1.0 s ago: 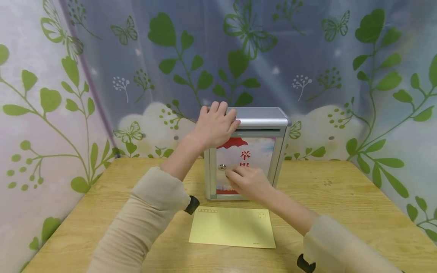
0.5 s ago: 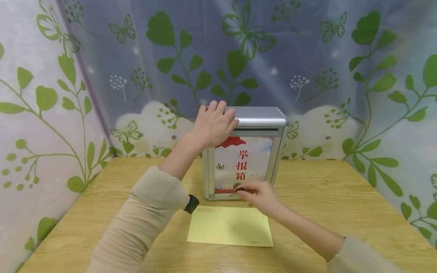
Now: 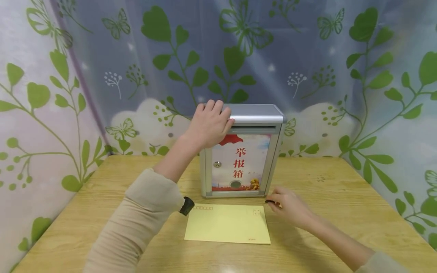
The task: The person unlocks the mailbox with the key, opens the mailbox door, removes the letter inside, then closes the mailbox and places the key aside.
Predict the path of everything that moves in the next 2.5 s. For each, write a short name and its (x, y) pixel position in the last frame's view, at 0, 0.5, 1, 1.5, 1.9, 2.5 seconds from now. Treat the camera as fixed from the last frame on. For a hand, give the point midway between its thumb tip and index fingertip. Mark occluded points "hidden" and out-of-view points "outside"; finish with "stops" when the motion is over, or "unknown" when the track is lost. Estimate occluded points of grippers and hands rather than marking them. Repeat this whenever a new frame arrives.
small black-headed key: (271, 202) (278, 210) (279, 218) (279, 220) (281, 222) (283, 220)
left hand: (228, 121) (228, 121) (228, 121) (227, 121) (228, 117) (198, 120)
right hand: (265, 199) (275, 206) (277, 213) (278, 216) (279, 215) (281, 203)

